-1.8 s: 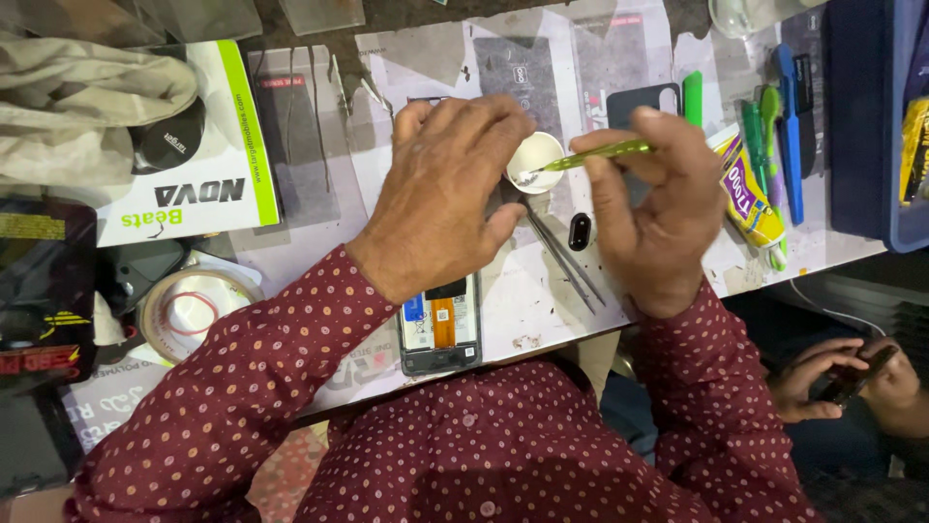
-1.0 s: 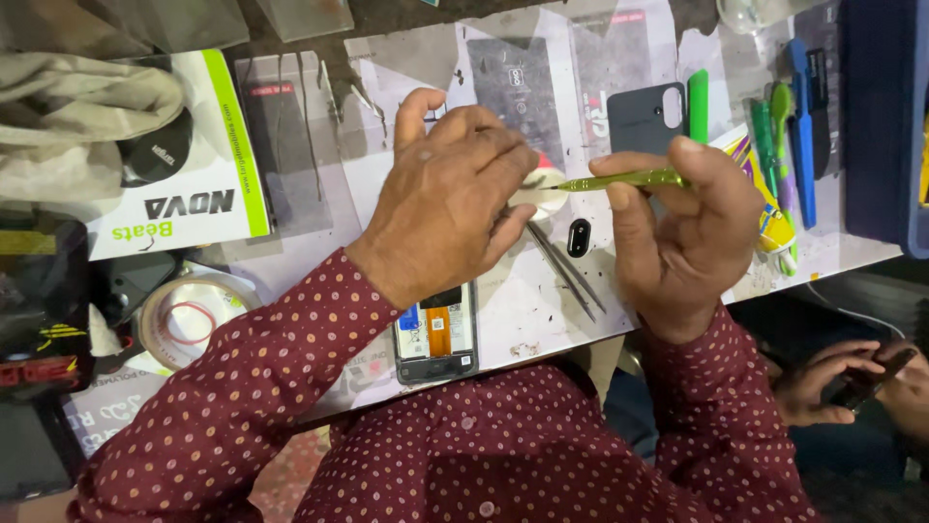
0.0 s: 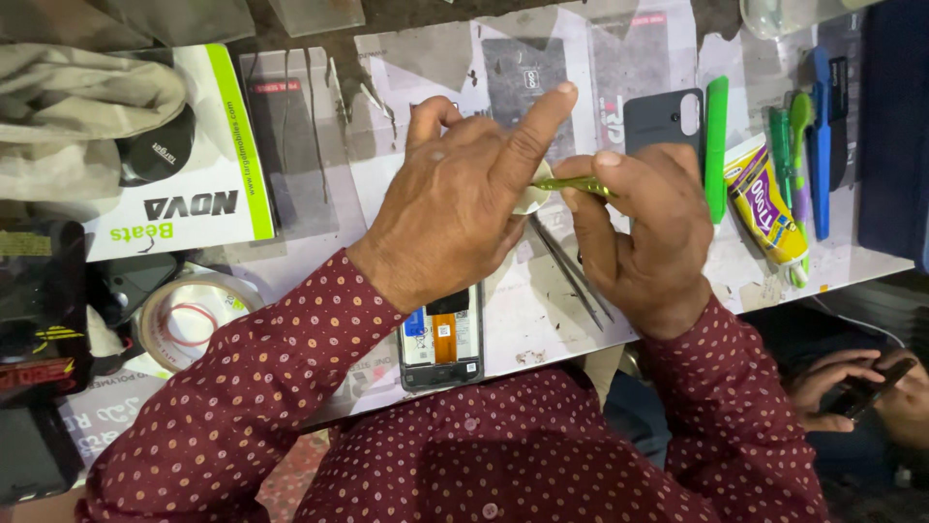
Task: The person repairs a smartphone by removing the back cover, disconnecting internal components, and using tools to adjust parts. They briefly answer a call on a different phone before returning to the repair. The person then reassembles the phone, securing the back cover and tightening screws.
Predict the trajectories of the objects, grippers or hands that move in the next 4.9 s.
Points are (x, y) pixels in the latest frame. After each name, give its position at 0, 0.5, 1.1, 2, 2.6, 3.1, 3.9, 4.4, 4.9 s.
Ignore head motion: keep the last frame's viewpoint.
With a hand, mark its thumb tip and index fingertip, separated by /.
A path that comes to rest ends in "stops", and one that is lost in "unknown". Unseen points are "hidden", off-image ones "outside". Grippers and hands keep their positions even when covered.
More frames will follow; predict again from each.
green precision screwdriver: (578, 185) (607, 176) (641, 177) (643, 151) (623, 158) (640, 159) (685, 151) (692, 141) (690, 131)
small red and white paper cup: (534, 189) (523, 185) (533, 132) stops
left hand: (518, 201)/(559, 85) (509, 213)/(538, 79) (533, 208)/(521, 193) (509, 155)/(531, 160) (527, 149)/(545, 152) (547, 158)/(560, 152) (554, 163)/(533, 160) (550, 157)/(535, 159) (542, 148)/(537, 144)
right hand: (574, 178)/(608, 164) (610, 181)/(682, 140) (650, 192)/(726, 164) (651, 168)/(726, 124) (632, 177)/(700, 138) (640, 175)/(712, 139) (704, 156)/(786, 128) (725, 143)/(795, 117) (720, 130)/(789, 108)

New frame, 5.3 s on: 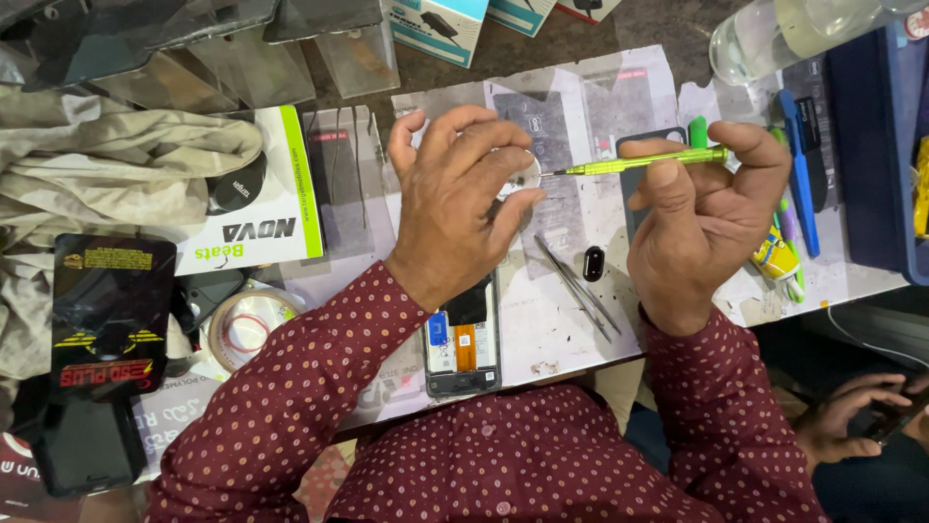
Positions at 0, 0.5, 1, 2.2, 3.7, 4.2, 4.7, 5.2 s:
green precision screwdriver: (643, 161) (633, 169) (628, 183) (531, 241) (479, 243) (480, 247) (471, 245) (484, 243)
left hand: (538, 197)/(529, 169) (530, 191)/(525, 188) (524, 194)/(518, 198) (447, 327)/(436, 277) (428, 345)/(439, 268) stops
right hand: (665, 162)/(715, 139) (651, 169)/(703, 146) (640, 185)/(701, 162) (551, 245)/(565, 223) (501, 240)/(479, 227) (495, 255)/(480, 235) (491, 238)/(479, 221) (498, 246)/(488, 218)

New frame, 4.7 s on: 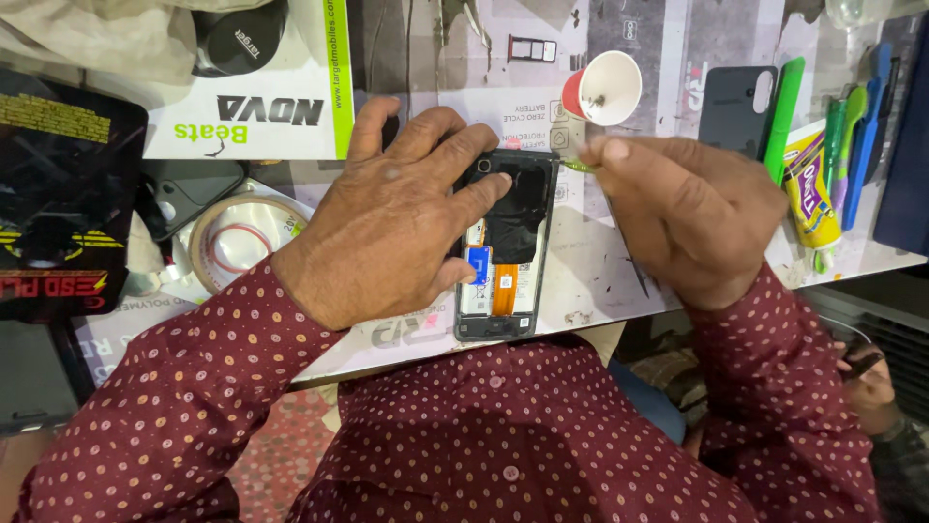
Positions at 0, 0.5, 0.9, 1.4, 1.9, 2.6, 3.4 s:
green precision screwdriver: (581, 164) (590, 165) (595, 166) hidden hidden hidden (781, 50)
left hand: (462, 277)/(501, 181) (463, 275)/(499, 183) (461, 278)/(502, 188) (477, 270)/(527, 176) (476, 277)/(526, 184) (481, 274)/(534, 180) (479, 268)/(516, 155)
right hand: (604, 160)/(616, 134) (596, 172)/(620, 133) (609, 176)/(619, 133) (644, 183)/(655, 143) (643, 176)/(655, 138) (633, 181)/(646, 134) (755, 49)/outside

